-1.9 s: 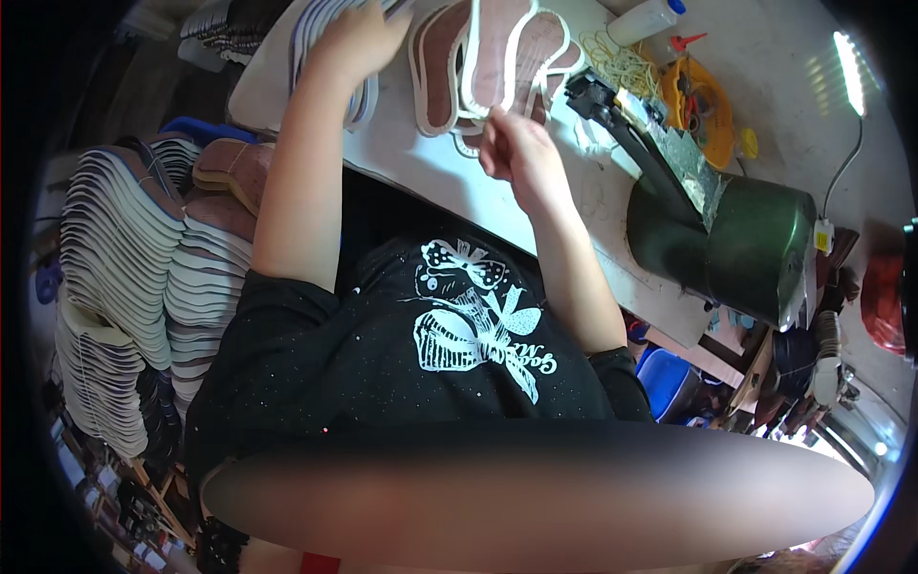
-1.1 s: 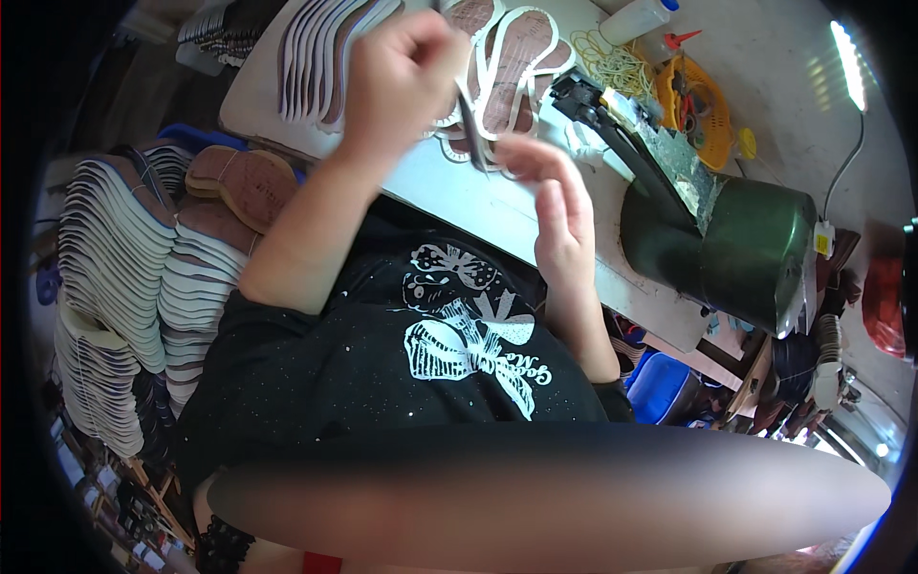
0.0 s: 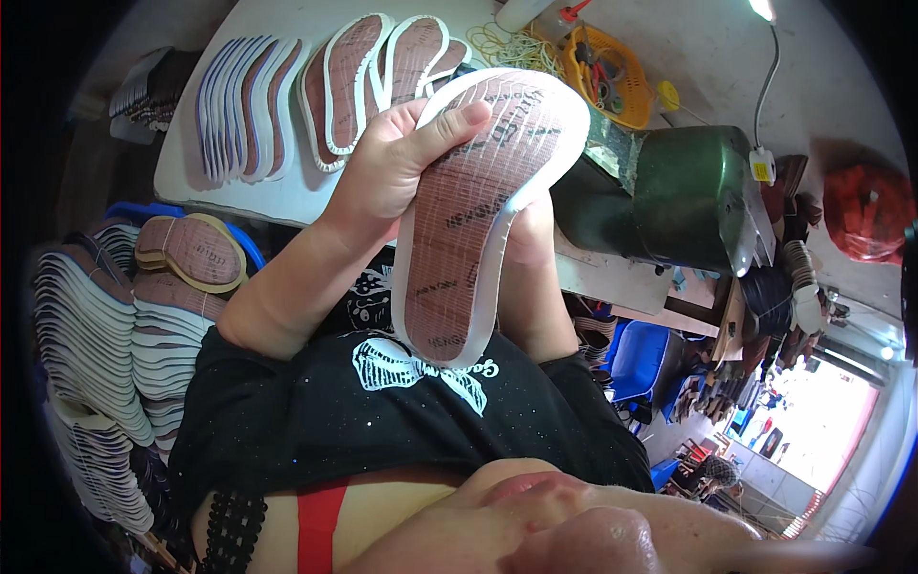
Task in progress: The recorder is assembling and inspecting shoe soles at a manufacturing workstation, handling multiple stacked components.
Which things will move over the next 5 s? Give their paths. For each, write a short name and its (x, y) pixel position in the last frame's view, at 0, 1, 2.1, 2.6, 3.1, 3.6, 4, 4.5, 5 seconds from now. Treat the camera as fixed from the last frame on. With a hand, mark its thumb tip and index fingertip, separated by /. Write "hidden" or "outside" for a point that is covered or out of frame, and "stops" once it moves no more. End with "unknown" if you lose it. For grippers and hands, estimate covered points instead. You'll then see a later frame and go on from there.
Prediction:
pink insole with white edging: (470, 208) (500, 121) (485, 81) (439, 74) (402, 112) (414, 148) (486, 168) (478, 116) (473, 90)
left hand: (477, 105)/(497, 117) (495, 57)/(471, 61) (505, 66)/(501, 46) (493, 72)/(465, 62) (494, 84)/(460, 85) (504, 93)/(480, 108) (513, 86)/(473, 116) (515, 51)/(484, 62) (504, 70)/(493, 69)
right hand: (499, 191)/(480, 123) (532, 104)/(531, 129) (522, 95)/(489, 90) (533, 93)/(493, 92) (532, 95)/(498, 100) (531, 95)/(503, 99) (519, 158)/(499, 159) (512, 125)/(496, 116) (475, 125)/(465, 108)

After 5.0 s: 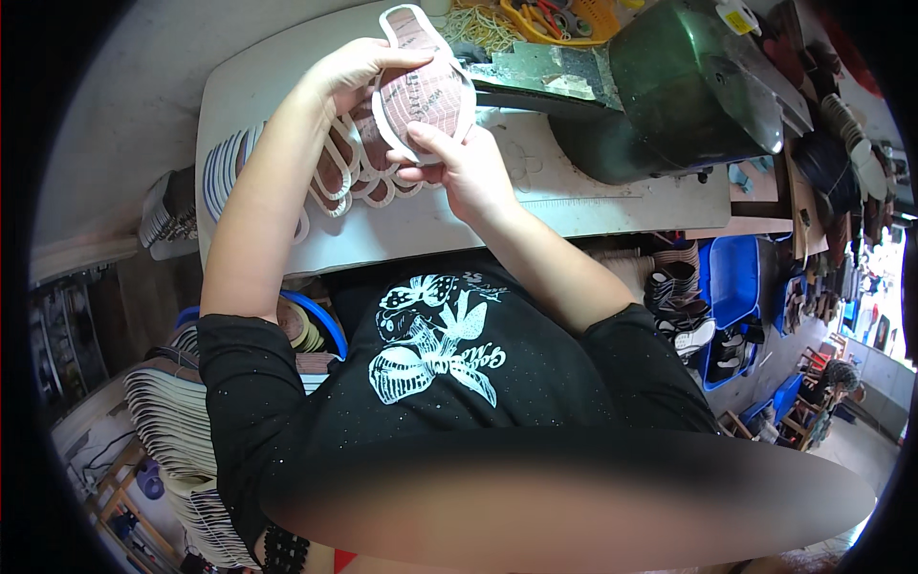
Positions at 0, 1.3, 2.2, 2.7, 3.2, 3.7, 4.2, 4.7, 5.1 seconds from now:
pink insole with white edging: (422, 89) (368, 107) (436, 135) (445, 101) (330, 122) stops
pink insole with white edging: hidden hidden hidden hidden hidden (226, 214) (216, 209) (409, 178) (435, 166)
left hand: (429, 60)/(427, 62) (395, 87)/(382, 94) (430, 82)/(395, 132) (427, 82)/(390, 108) (228, 94)/(231, 117) (217, 171)/(214, 189) (187, 140)/(156, 159) (355, 111)/(381, 87) (391, 108)/(413, 91)
right hand: (422, 125)/(410, 113) (446, 78)/(421, 88) (444, 163)/(431, 172) (490, 137)/(463, 152) (375, 143)/(370, 168) (391, 290)/(404, 282) (426, 245)/(421, 222) (478, 182)/(430, 132) (446, 133)/(413, 118)

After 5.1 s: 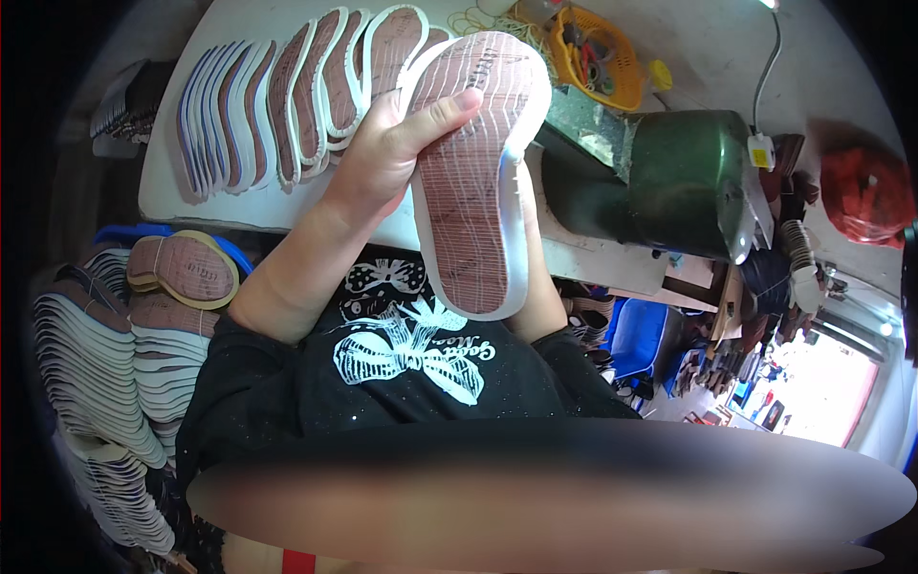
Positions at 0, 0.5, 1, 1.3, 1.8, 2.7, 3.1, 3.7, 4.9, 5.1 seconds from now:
pink insole with white edging: (470, 172) (463, 115) (497, 101) (501, 87) (488, 69) (405, 80) (396, 134) (465, 159) (470, 73) (469, 64)
left hand: (468, 97)/(489, 89) (468, 71)/(452, 55) (498, 37)/(466, 25) (500, 23)/(467, 15) (499, 46)/(503, 20) (475, 66)/(444, 59) (474, 86)/(449, 90) (504, 81)/(473, 104) (496, 43)/(469, 36) (488, 37)/(484, 10)
right hand: (498, 145)/(459, 110) (488, 108)/(476, 134) (533, 131)/(518, 148) (502, 146)/(467, 145) (505, 92)/(471, 89) (523, 86)/(488, 80) (524, 88)/(492, 93) (506, 128)/(486, 130) (481, 117)/(454, 113) (501, 97)/(473, 90)

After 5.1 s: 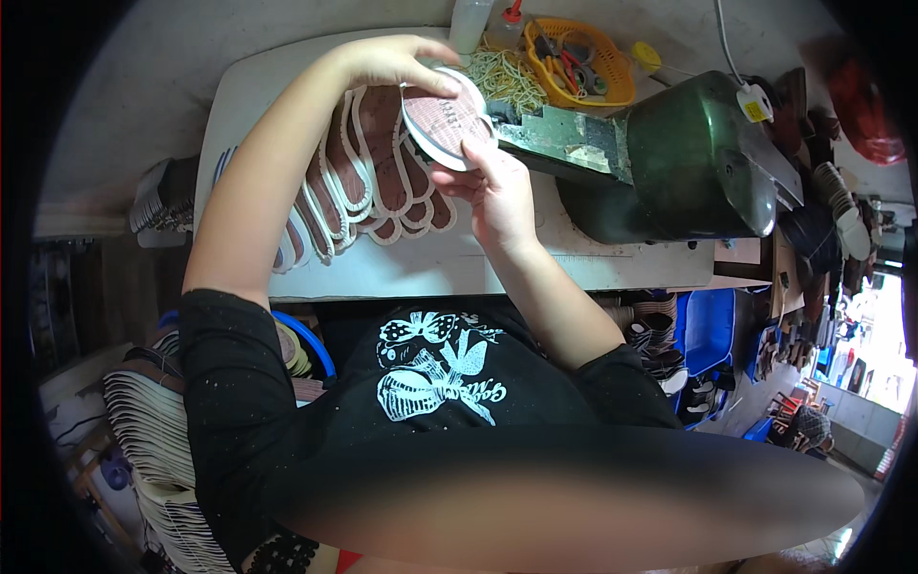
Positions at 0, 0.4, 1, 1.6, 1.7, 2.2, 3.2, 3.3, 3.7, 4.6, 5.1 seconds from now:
pink insole with white edging: (446, 115) (425, 114) (440, 195) (469, 164) (475, 157) (377, 144) (339, 144) stops
pink insole with white edging: hidden hidden hidden hidden hidden hidden (423, 178) (435, 205) (449, 228) (464, 164) (474, 141)
left hand: (451, 86)/(443, 59) (445, 100)/(432, 96) (456, 140)/(429, 166) (454, 123)/(422, 141) (459, 114)/(426, 132) (246, 76)/(256, 98) (394, 149)/(403, 105) (406, 144)/(426, 122) (418, 143)/(459, 132) (443, 114)/(414, 116) (457, 89)/(414, 90)
right hand: (474, 141)/(452, 141) (487, 126)/(453, 144) (462, 163)/(447, 171) (489, 181)/(460, 203) (499, 209)/(478, 235) (418, 175)/(404, 214) (435, 214)/(436, 145) (459, 201)/(447, 149) (486, 169)/(415, 168) (482, 132)/(491, 172) (504, 187)/(480, 195)

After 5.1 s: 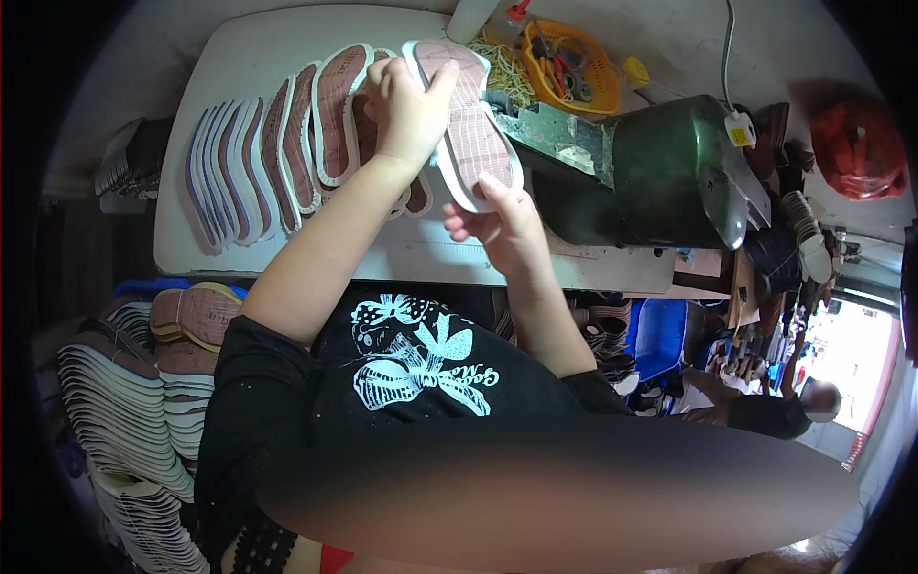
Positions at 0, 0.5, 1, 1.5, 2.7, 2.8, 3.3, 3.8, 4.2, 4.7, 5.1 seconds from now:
pink insole with white edging: (466, 126) (454, 100) (427, 95) (390, 108) (473, 192) (470, 179) (448, 128) (452, 108) (446, 101) (413, 108) (391, 157)
left hand: (457, 73)/(412, 69) (455, 58)/(444, 22) (454, 94)/(431, 86) (448, 99)/(414, 100) (478, 116)/(438, 150) (478, 109)/(426, 135) (461, 96)/(453, 90) (455, 88)/(440, 74) (452, 97)/(456, 82) (440, 103)/(424, 94) (447, 119)/(420, 121)
right hand: (493, 174)/(466, 180) (478, 124)/(447, 125) (486, 115)/(450, 116) (494, 111)/(457, 113) (491, 167)/(474, 173) (478, 222)/(467, 208) (461, 134)/(448, 122) (451, 147)/(435, 136) (474, 121)/(451, 117) (482, 121)/(452, 118) (486, 119)/(460, 125)

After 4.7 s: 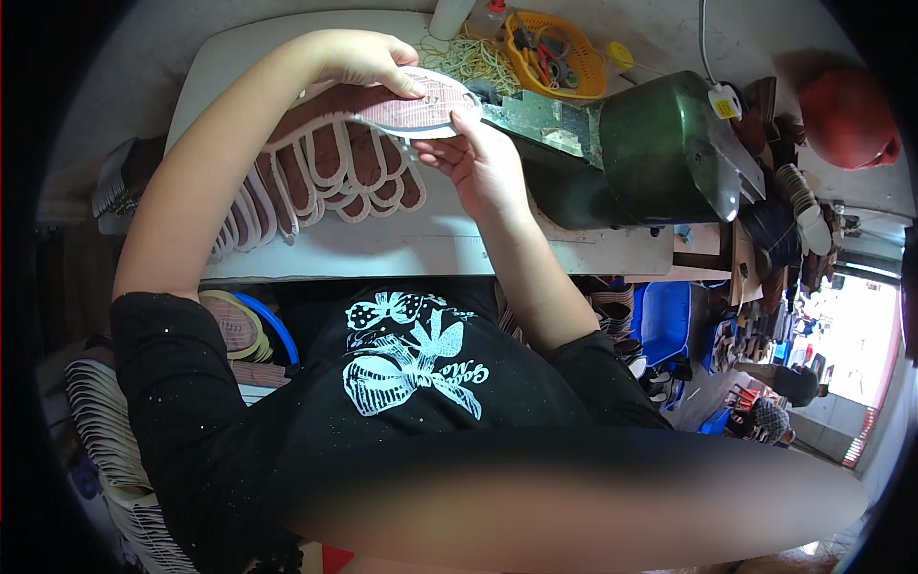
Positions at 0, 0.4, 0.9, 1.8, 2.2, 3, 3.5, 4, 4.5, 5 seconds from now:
pink insole with white edging: (394, 106) (377, 155) (435, 166) (419, 106) (375, 173) (438, 152) (436, 159) (378, 155) (415, 149) (402, 148)
left hand: (421, 98)/(405, 92) (428, 114)/(402, 119) (441, 109)/(403, 138) (403, 50)/(407, 59) (349, 111)/(420, 120) (450, 186)/(464, 171) (451, 175)/(469, 169) (392, 143)/(411, 116) (423, 169)/(438, 122) (418, 180)/(415, 113)
right hand: (462, 113)/(433, 113) (466, 110)/(442, 118) (434, 176)/(417, 178) (433, 177)/(426, 202) (416, 251)/(430, 244) (461, 199)/(462, 191) (463, 200)/(458, 200) (492, 175)/(495, 180) (460, 176)/(457, 167) (460, 176)/(464, 169)

